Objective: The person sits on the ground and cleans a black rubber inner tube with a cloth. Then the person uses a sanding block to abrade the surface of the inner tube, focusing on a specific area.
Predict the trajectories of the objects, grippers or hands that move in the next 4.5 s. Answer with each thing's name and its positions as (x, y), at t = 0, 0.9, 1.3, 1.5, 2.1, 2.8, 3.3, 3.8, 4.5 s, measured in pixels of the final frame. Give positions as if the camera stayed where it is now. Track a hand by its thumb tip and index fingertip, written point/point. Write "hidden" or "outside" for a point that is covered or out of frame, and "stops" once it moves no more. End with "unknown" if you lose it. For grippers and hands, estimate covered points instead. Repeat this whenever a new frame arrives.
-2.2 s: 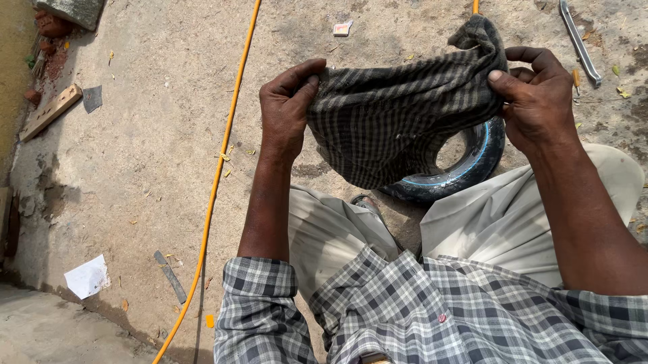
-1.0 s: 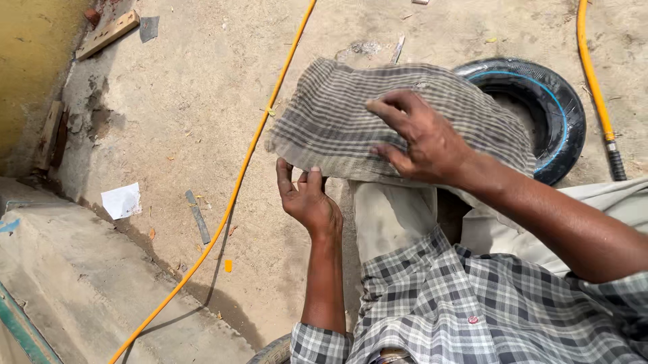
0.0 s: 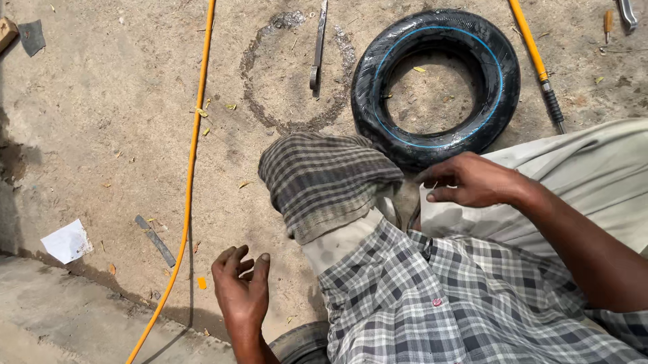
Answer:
black inner tube with blue stripe: (435, 89) (435, 83) (437, 63) (462, 42) (627, 204) (563, 205) (531, 209) (520, 239) (500, 221)
left hand: (266, 255)/(245, 248) (289, 146)/(274, 139) (295, 152)/(278, 143) (304, 156)/(284, 144) (408, 244)/(367, 137) (378, 191)/(402, 176) (378, 199)/(404, 195) (386, 227)/(400, 217) (390, 212)/(404, 195)
right hand: (436, 197)/(425, 179) (492, 95)/(497, 112) (493, 58)/(501, 49) (519, 9)/outside outside/(643, 18) (445, 79)/(447, 64) (399, 85)/(414, 74) (422, 133)/(431, 123) (416, 142)/(420, 137)

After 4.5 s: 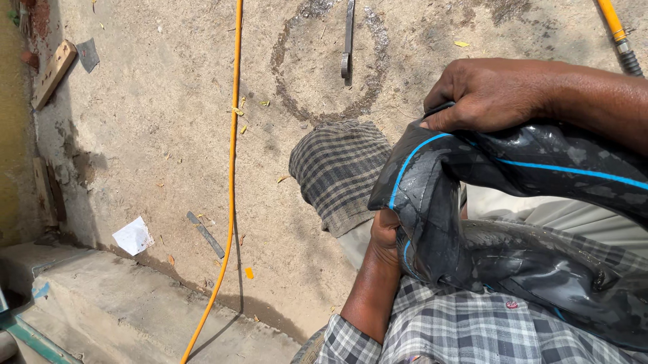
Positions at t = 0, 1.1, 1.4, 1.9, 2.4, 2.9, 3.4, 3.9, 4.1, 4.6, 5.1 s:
black inner tube with blue stripe: (516, 207) (538, 152) (528, 163) (417, 106) (341, 163) (338, 166) (358, 163) (359, 88) (346, 134) (358, 161) (356, 172)
left hand: (405, 201)/(420, 183) (365, 182)/(388, 155) (395, 192)/(376, 167) (333, 194)/(353, 206) (323, 210)/(339, 211) (292, 226)/(258, 173) (286, 208)/(280, 154) (263, 175)/(260, 151) (280, 201)/(279, 185) (299, 221)/(300, 215) (331, 210)/(336, 223)
right hand: (422, 131)/(429, 126) (448, 42)/(467, 27) (392, 80)/(405, 54) (281, 124)/(265, 87) (423, 189)/(405, 166) (417, 163)/(402, 157) (415, 174)/(394, 124) (453, 106)/(429, 93) (436, 149)/(419, 130) (439, 186)/(408, 147) (404, 196)/(392, 146)

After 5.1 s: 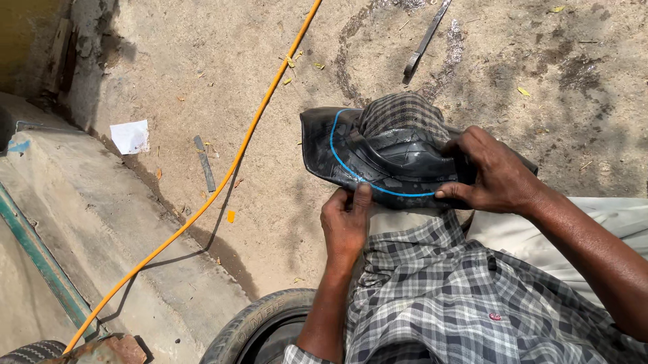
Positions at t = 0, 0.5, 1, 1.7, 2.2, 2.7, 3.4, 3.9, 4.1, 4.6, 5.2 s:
black inner tube with blue stripe: (403, 160) (406, 170) (422, 136) (435, 152) (445, 157) (424, 131) (436, 155) (425, 144) (424, 148) (425, 154) (423, 123)
left hand: (367, 185)/(363, 198) (353, 153)/(361, 153) (362, 153)/(371, 141) (390, 155)/(387, 164) (420, 157)/(407, 185) (380, 169)/(387, 176) (405, 168)/(410, 168) (377, 158)/(384, 171) (376, 157)/(384, 155) (389, 135)/(383, 143) (357, 136)/(362, 140)
right hand: (439, 198)/(446, 149) (446, 140)/(423, 142) (440, 125)/(429, 134) (439, 141)/(439, 141) (458, 145)/(435, 149) (439, 150)/(437, 128) (446, 163)/(436, 154) (435, 131)/(436, 120) (431, 154)/(446, 138) (436, 164)/(458, 147) (417, 93)/(431, 90)

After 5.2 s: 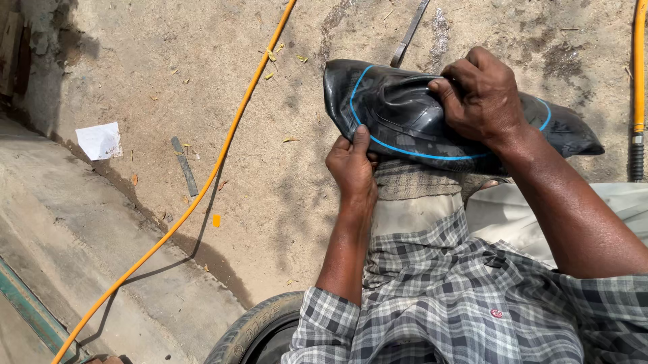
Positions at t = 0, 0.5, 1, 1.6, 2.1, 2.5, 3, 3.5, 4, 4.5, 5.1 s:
gray checked cloth: (415, 182) (415, 182) (415, 182) (415, 182) (489, 172) (508, 177) (432, 100) (417, 106) (469, 105) (408, 117) (463, 117)
black inner tube with blue stripe: (435, 113) (417, 97) (433, 102) (441, 103) (436, 106) (430, 108) (415, 101) (410, 92) (413, 102) (422, 95) (416, 97)
left hand: (366, 126)/(369, 130) (371, 125)/(326, 113) (418, 150)/(362, 119) (433, 153)/(364, 123) (440, 148)/(371, 105) (433, 149)/(356, 106) (426, 149)/(354, 104) (425, 151)/(353, 97) (430, 147)/(352, 100) (434, 155)/(360, 99) (434, 141)/(355, 92)
right hand: (432, 82)/(447, 80) (429, 79)/(435, 54) (431, 82)/(441, 41) (472, 197)/(482, 168) (566, 197)/(558, 190) (585, 221)/(571, 207) (443, 113)/(438, 98) (423, 145)/(413, 121) (501, 98)/(496, 84) (410, 166)/(404, 117) (506, 106)/(491, 95)

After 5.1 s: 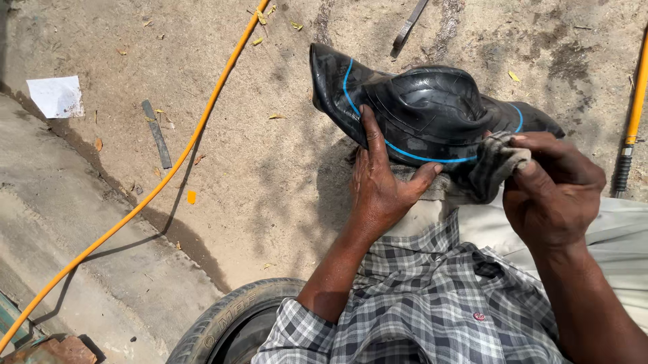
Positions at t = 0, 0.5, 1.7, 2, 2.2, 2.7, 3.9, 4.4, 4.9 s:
gray checked cloth: (492, 165) (427, 128) (436, 107) (424, 131) (441, 150) (489, 113) (443, 109) (450, 107) (500, 147)
black inner tube with blue stripe: (427, 113) (432, 105) (435, 106) (441, 102) (442, 104) (447, 97) (449, 85) (442, 87) (448, 121)
left hand: (440, 163)/(360, 99) (432, 171)/(362, 106) (437, 173)/(363, 106) (417, 177)/(367, 104) (402, 159)/(369, 102) (431, 154)/(370, 92) (426, 158)/(372, 97) (429, 159)/(368, 96) (431, 175)/(374, 111)
right hand: (535, 151)/(517, 131) (421, 198)/(419, 131) (435, 157)/(425, 124) (432, 177)/(416, 149) (445, 194)/(423, 172) (510, 129)/(509, 104) (445, 147)/(434, 115) (444, 156)/(438, 117) (503, 163)/(509, 130)

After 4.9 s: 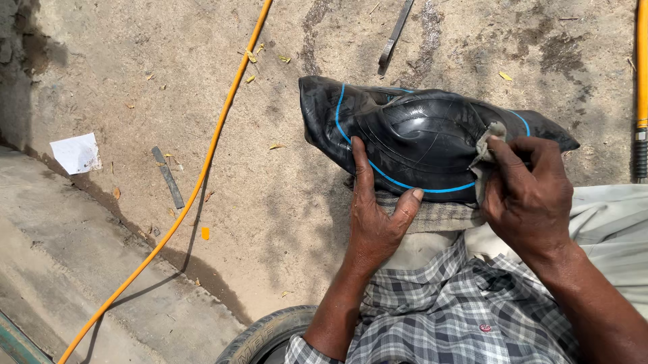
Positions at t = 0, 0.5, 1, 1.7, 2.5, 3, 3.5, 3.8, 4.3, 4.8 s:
gray checked cloth: (486, 157) (455, 219) (409, 220) stops
black inner tube with blue stripe: (427, 140) (424, 144) (410, 127) (411, 139) (426, 149) (415, 131) (423, 154) (420, 147) (448, 167) (457, 176)
left hand: (418, 194)/(355, 138) (413, 194)/(351, 142) (397, 182)/(347, 145) (388, 206)/(331, 169) (410, 216)/(386, 181) (386, 205)/(384, 174) (364, 214)/(353, 188) (329, 190)/(334, 183) (404, 204)/(406, 197) (415, 185)/(432, 173)
right hand: (493, 172)/(491, 139) (504, 189)/(517, 165) (447, 208)/(459, 173) (451, 244)/(416, 213) (504, 171)/(517, 142) unknown

